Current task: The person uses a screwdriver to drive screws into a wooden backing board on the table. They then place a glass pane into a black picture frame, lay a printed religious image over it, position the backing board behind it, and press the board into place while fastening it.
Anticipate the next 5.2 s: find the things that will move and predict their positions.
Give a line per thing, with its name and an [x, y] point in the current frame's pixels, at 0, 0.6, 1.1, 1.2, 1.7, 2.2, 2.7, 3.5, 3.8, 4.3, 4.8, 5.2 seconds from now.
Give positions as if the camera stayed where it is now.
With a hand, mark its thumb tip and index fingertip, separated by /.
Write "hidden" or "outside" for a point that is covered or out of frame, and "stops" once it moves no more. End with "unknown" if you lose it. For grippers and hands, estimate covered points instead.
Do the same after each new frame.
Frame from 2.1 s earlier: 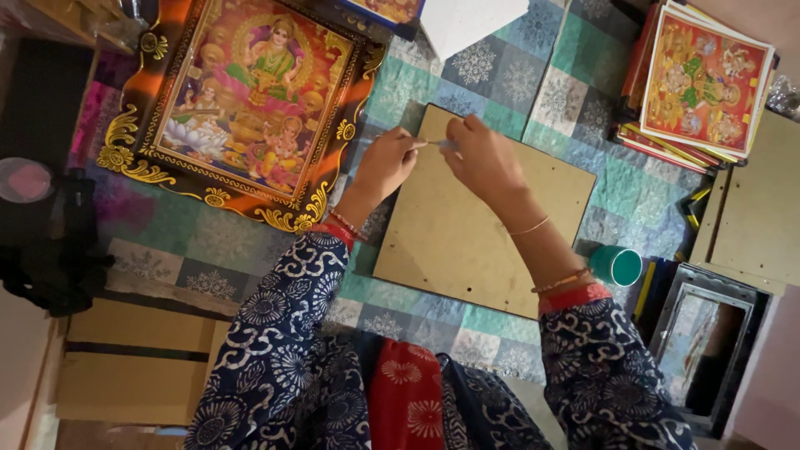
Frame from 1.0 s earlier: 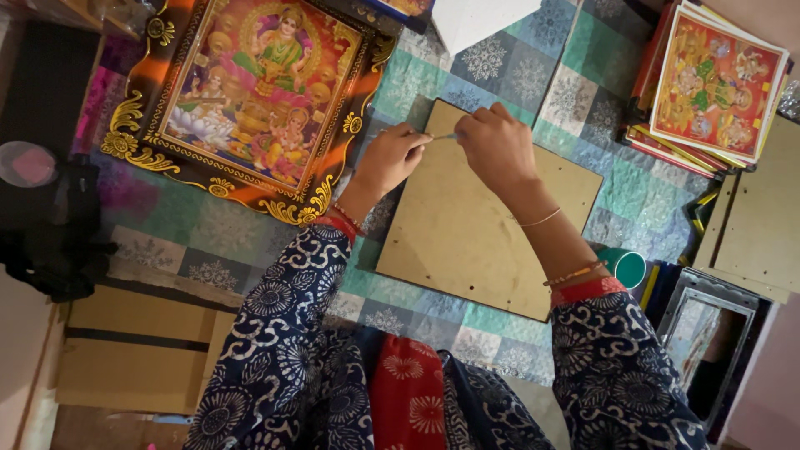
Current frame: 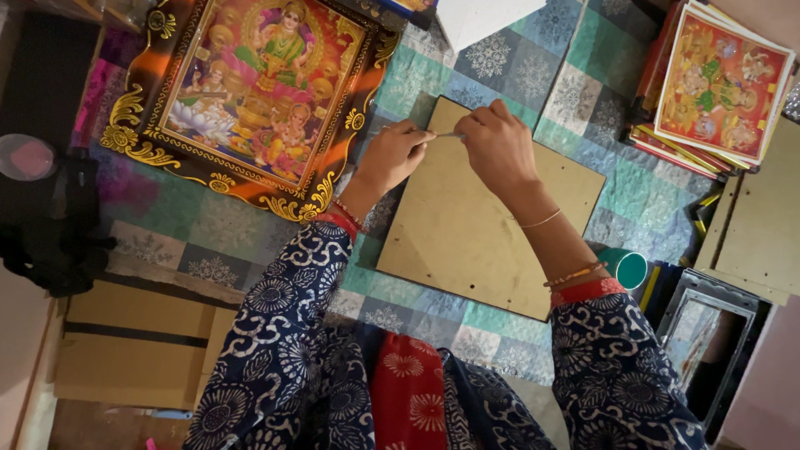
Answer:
small screwdriver: [458, 135] [458, 134] [458, 135] [458, 135] [447, 137] [445, 140] [455, 145] [450, 162] [454, 154] [442, 166] stops
left hand: [424, 145]/[432, 136] [423, 145]/[432, 135] [424, 145]/[433, 136] [424, 145]/[433, 136] [424, 147]/[432, 139] [425, 150]/[434, 142] [429, 157]/[435, 148] [426, 170]/[434, 160] [429, 160]/[431, 155] [422, 159]/[418, 156] stops
right hand: [465, 140]/[461, 135] [467, 138]/[462, 134] [466, 138]/[462, 136] [467, 140]/[463, 136] [463, 142]/[460, 136] [464, 142]/[464, 142] [459, 147]/[468, 142] [469, 167]/[464, 165] [466, 158]/[464, 158] [451, 170]/[449, 169] [449, 172]/[446, 169] [444, 175]/[449, 173]

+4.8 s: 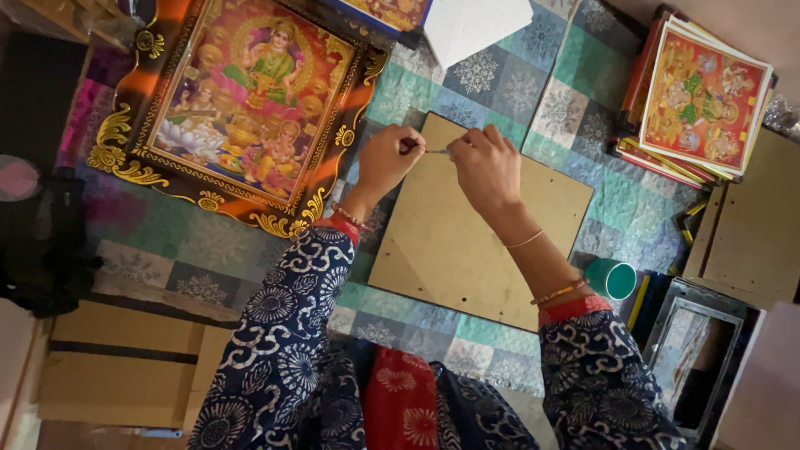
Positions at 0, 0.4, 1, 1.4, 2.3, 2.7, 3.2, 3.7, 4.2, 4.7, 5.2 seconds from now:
small screwdriver: [446, 153] [441, 152] [441, 147] [443, 138] [431, 216] [430, 221] [427, 218] [427, 214] [419, 207] [414, 197] [416, 201]
left hand: [424, 148]/[420, 145] [425, 149]/[422, 143] [429, 146]/[425, 139] [427, 141]/[424, 128] [408, 208]/[399, 192] [406, 209]/[400, 189] [406, 205]/[399, 187] [407, 202]/[399, 184] [404, 199]/[399, 180] stops
right hand: [455, 157]/[452, 154] [449, 161]/[454, 159] [457, 148]/[459, 147] [450, 136]/[459, 135] [440, 223]/[438, 219] [438, 229]/[436, 222] [434, 226]/[432, 219] [435, 223]/[433, 216] [432, 216]/[428, 214] [431, 196]/[435, 199] [435, 203]/[432, 203]

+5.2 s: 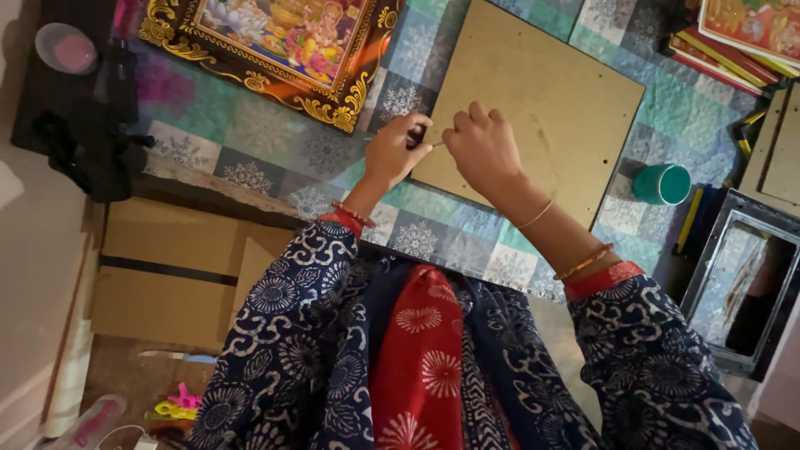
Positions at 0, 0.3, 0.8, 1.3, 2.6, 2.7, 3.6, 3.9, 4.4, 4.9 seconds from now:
small screwdriver: [441, 144] [437, 144] [436, 136] [435, 128] [440, 125] [440, 127] [445, 139] [442, 140] [441, 143] [441, 153]
left hand: [431, 146]/[427, 122] [426, 144]/[425, 123] [440, 140]/[432, 133] [440, 140]/[438, 131] [436, 144]/[438, 131] [432, 142]/[437, 131] [426, 149]/[430, 142] stops
right hand: [461, 146]/[458, 146] [455, 144]/[456, 144] [439, 129]/[442, 117] [456, 131]/[452, 125] [453, 133]/[455, 127] [454, 130]/[454, 126] [464, 140]/[449, 136] [466, 142]/[445, 138] [469, 152]/[447, 144] [465, 163]/[446, 155]

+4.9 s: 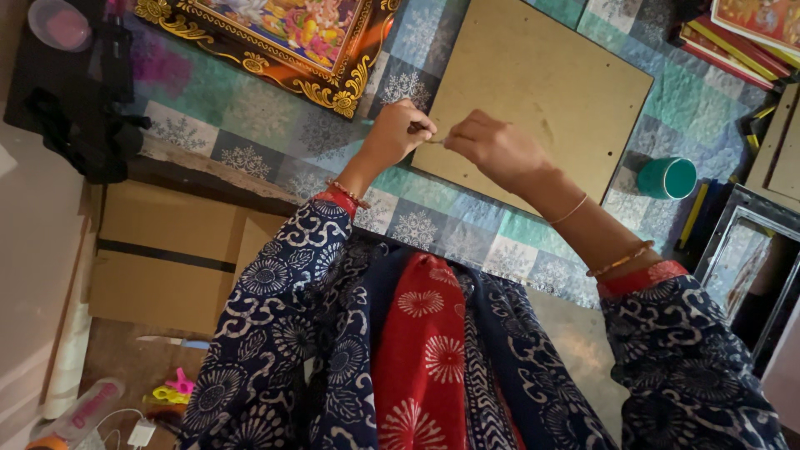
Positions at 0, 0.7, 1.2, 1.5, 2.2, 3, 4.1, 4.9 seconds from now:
small screwdriver: [444, 141] [446, 130] [445, 130] [445, 128] [437, 134] [444, 138] [489, 193] [485, 191]
left hand: [429, 134]/[433, 128] [428, 135]/[431, 127] [429, 133]/[432, 127] [429, 133]/[433, 127] [425, 138]/[427, 131] [419, 144]/[423, 139] [443, 203]/[459, 178] [444, 196]/[458, 178]
right hand: [468, 151]/[449, 143] [472, 137]/[453, 134] [471, 131]/[452, 129] [459, 131]/[458, 125] [443, 124]/[462, 125] [448, 143]/[466, 143] [496, 196]/[493, 195] [492, 196]/[488, 191]

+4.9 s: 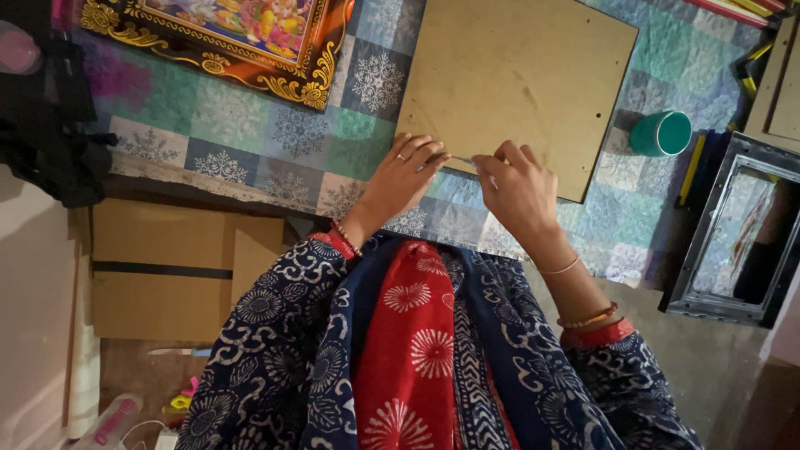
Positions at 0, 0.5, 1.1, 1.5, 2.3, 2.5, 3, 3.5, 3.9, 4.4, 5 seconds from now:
small screwdriver: [472, 162] [468, 158] [461, 149] [473, 151] [487, 172] [482, 169] [476, 167] [473, 165] [464, 159] [468, 156] [474, 158]
right hand: [479, 167]/[475, 163] [473, 164]/[475, 164] [481, 156]/[483, 152] [483, 155]/[489, 153] [489, 174]/[490, 170] [486, 172]/[487, 167] [481, 171]/[484, 169] [478, 169]/[479, 167] [468, 162]/[481, 164] [476, 165]/[484, 169] [484, 165]/[479, 160]

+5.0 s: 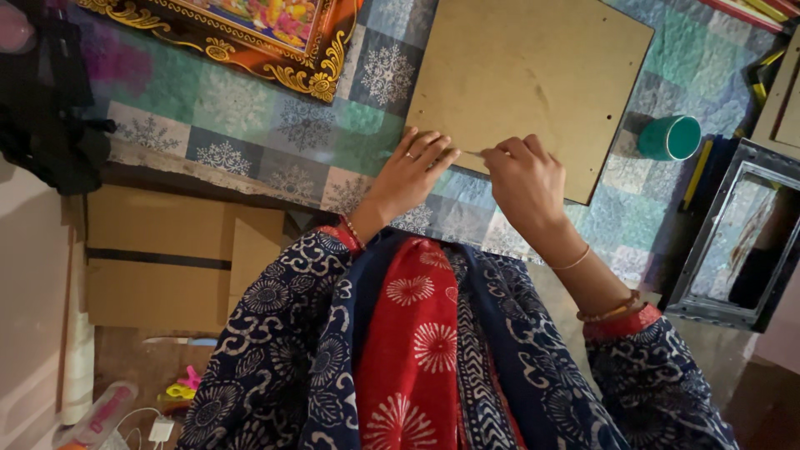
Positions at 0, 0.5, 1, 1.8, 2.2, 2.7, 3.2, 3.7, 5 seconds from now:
small screwdriver: [480, 155] [479, 157] [477, 155] [477, 157] [478, 157] [477, 158] [476, 157] [477, 158] [446, 140]
left hand: [434, 170]/[454, 149] [437, 170]/[454, 151] [436, 169]/[455, 149] [437, 170]/[456, 149] [437, 171]/[456, 150] [438, 171]/[456, 150] [438, 171]/[455, 152] [438, 169]/[457, 149] [422, 161]/[440, 139]
right hand: [489, 163]/[485, 157] [497, 171]/[483, 163] [496, 171]/[481, 159] [497, 171]/[481, 163] [501, 172]/[484, 162] [498, 174]/[481, 164] [496, 174]/[481, 162] [494, 174]/[481, 164] [463, 146]/[461, 144]

